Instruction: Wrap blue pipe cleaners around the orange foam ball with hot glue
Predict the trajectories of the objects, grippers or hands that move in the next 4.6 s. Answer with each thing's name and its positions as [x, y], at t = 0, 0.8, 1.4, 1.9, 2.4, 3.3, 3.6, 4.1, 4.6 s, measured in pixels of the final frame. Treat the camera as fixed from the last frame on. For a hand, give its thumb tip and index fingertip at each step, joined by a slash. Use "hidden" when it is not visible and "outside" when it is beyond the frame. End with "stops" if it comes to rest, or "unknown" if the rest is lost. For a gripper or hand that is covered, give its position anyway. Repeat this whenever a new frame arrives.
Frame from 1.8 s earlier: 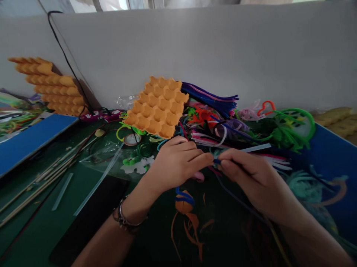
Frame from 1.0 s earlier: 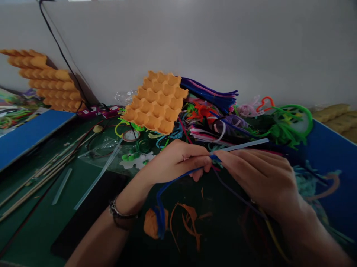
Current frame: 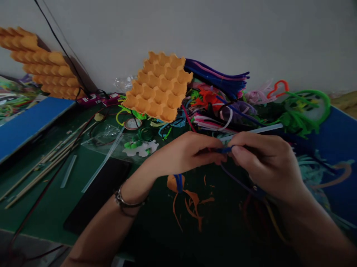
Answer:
orange foam ball: [176, 183] [194, 185] [201, 177] [200, 170] [199, 161] [186, 204] [180, 177] [166, 181] [168, 191]
blue pipe cleaner: [225, 151] [216, 150] [215, 152] [215, 148] [222, 149] [225, 156] [225, 150] [219, 144] [220, 143]
left hand: [224, 157]/[219, 164] [223, 147]/[205, 161] [218, 150]/[203, 155] [218, 151]/[208, 150] [217, 146]/[213, 146] [223, 161]/[217, 173] [225, 158]/[217, 169] [216, 144]/[207, 147] [214, 143]/[207, 146]
right hand: [233, 146]/[233, 162] [226, 147]/[217, 147] [224, 150]/[218, 156] [225, 150]/[218, 152] [227, 146]/[233, 162] [234, 158]/[230, 152] [231, 147]/[226, 147] [227, 144]/[221, 150] [223, 143]/[223, 156]

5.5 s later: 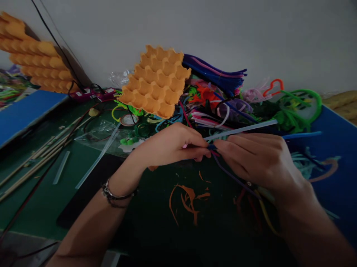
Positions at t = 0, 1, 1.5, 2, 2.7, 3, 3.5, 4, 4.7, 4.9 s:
orange foam ball: [153, 168] hidden hidden hidden [173, 172] [172, 174] [170, 179] [178, 174] [187, 167] [184, 182]
blue pipe cleaner: [212, 148] [225, 143] [222, 149] [217, 161] [220, 161] [221, 158] [221, 177] [217, 156] [221, 151] [219, 165]
left hand: [210, 154]/[202, 162] [218, 144]/[212, 148] [217, 154]/[225, 164] [209, 163]/[208, 173] [216, 164]/[211, 172] [215, 162]/[212, 166] [218, 183]/[216, 192] [214, 159]/[205, 163] [218, 153]/[207, 159] [225, 164]/[215, 179]
right hand: [220, 147]/[219, 155] [228, 144]/[228, 164] [228, 146]/[217, 145] [220, 159]/[218, 164] [223, 159]/[219, 158] [227, 159]/[225, 166] [228, 180]/[224, 184] [225, 162]/[222, 170] [222, 152]/[219, 160] [229, 156]/[215, 153]

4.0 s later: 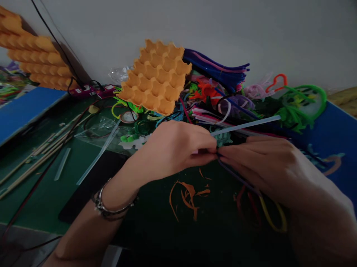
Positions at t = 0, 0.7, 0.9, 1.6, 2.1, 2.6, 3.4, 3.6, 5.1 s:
orange foam ball: [178, 170] [187, 164] [183, 178] [191, 196] [187, 175] [191, 168] [196, 158] [194, 169] [199, 165]
blue pipe cleaner: [218, 152] [222, 147] [220, 162] [230, 172] [225, 166] [227, 143] [226, 130] [220, 138] [226, 146]
left hand: [215, 155]/[206, 159] [219, 149]/[208, 156] [225, 160]/[215, 175] [231, 182]/[222, 187] [226, 170]/[210, 171] [222, 137]/[209, 148] [219, 131]/[207, 142] [220, 144]/[204, 154] [226, 149]/[211, 155]
right hand: [226, 158]/[222, 166] [223, 148]/[219, 156] [230, 152]/[216, 149] [227, 155]/[208, 157] [229, 165]/[229, 171] [226, 144]/[231, 159] [232, 134]/[226, 138] [225, 144]/[217, 143] [225, 144]/[223, 151]

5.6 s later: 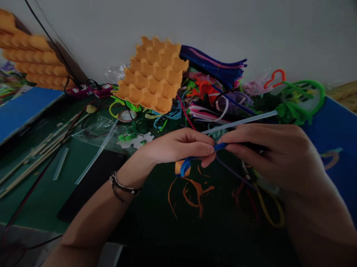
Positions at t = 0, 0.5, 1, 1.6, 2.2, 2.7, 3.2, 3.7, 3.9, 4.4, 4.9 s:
orange foam ball: [182, 168] hidden hidden [190, 177] [203, 195] [184, 187] [160, 188] [83, 125] [171, 155] [182, 165] [183, 167]
blue pipe cleaner: [219, 147] [220, 148] [222, 141] [243, 145] [264, 129] [250, 130] [216, 106] hidden [187, 45] [216, 99] [202, 91]
left hand: [217, 152]/[200, 167] [215, 150]/[197, 162] [215, 141]/[200, 154] [215, 122]/[221, 140] [214, 168]/[232, 196] [192, 173]/[202, 184] [133, 183]/[175, 179] outside/[78, 101] [163, 157]/[177, 137] [185, 164]/[194, 154] [185, 165]/[195, 156]
right hand: [223, 147]/[215, 147] [224, 149]/[227, 159] [223, 145]/[232, 157] [257, 134]/[252, 151] [311, 110]/[286, 128] [270, 120]/[264, 135] [245, 168]/[238, 171] [225, 192]/[215, 192] [200, 164]/[195, 145] [192, 160]/[193, 160] [194, 155]/[197, 154]

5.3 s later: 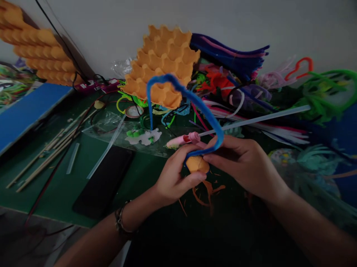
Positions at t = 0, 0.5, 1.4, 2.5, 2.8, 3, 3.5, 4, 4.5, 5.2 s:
orange foam ball: [197, 165] [195, 168] [183, 154] [195, 172] [196, 175] [180, 154] [191, 162] [190, 165] [164, 147] [127, 121]
blue pipe cleaner: [178, 85] [194, 71] [192, 64] [208, 118] [224, 103] [223, 75] [192, 79] [179, 99] [193, 81] [85, 65]
left hand: [207, 172]/[206, 149] [197, 163]/[208, 154] [181, 148]/[195, 143] [204, 178]/[213, 149] [201, 173]/[214, 150] [184, 154]/[201, 140] [196, 167]/[205, 142] [193, 162]/[207, 150] [164, 130]/[180, 141] [118, 113]/[126, 110]
right hand: [202, 156]/[201, 155] [208, 164]/[212, 170] [212, 180]/[217, 187] [203, 166]/[207, 170] [206, 172]/[211, 177] [211, 176]/[224, 190] [199, 159]/[196, 155] [203, 160]/[204, 162] [212, 204]/[222, 208] [199, 152]/[197, 138]

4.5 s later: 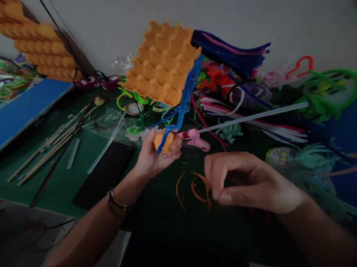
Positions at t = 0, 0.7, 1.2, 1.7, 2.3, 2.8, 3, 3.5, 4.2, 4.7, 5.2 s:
orange foam ball: [163, 142] [127, 116] [146, 121] [190, 145] [195, 154] [195, 154] [194, 154] [193, 152] stops
blue pipe cleaner: [192, 76] [86, 58] [91, 77] [164, 116] [172, 121] [176, 123] [172, 123] [167, 124] [157, 130] [149, 140] [148, 156]
pink hot glue gun: [192, 138] [192, 138] [214, 114] [254, 133] [249, 142] [251, 143] stops
left hand: [163, 125]/[179, 136] [118, 108]/[126, 105] [141, 118]/[148, 110] [193, 152]/[191, 134] [201, 163]/[200, 143] [203, 164]/[201, 144] [202, 163]/[200, 143] [201, 162]/[199, 143] [199, 161]/[198, 143] [200, 162]/[195, 144] [199, 163]/[191, 145]
right hand: [209, 195]/[219, 199] [198, 149]/[196, 135] [212, 129]/[213, 129] [227, 145]/[248, 155] [235, 151]/[251, 160] [241, 153]/[256, 164] [241, 154]/[256, 165] [243, 154]/[257, 164] [236, 154]/[254, 165] [239, 155]/[252, 163] [242, 155]/[254, 164]

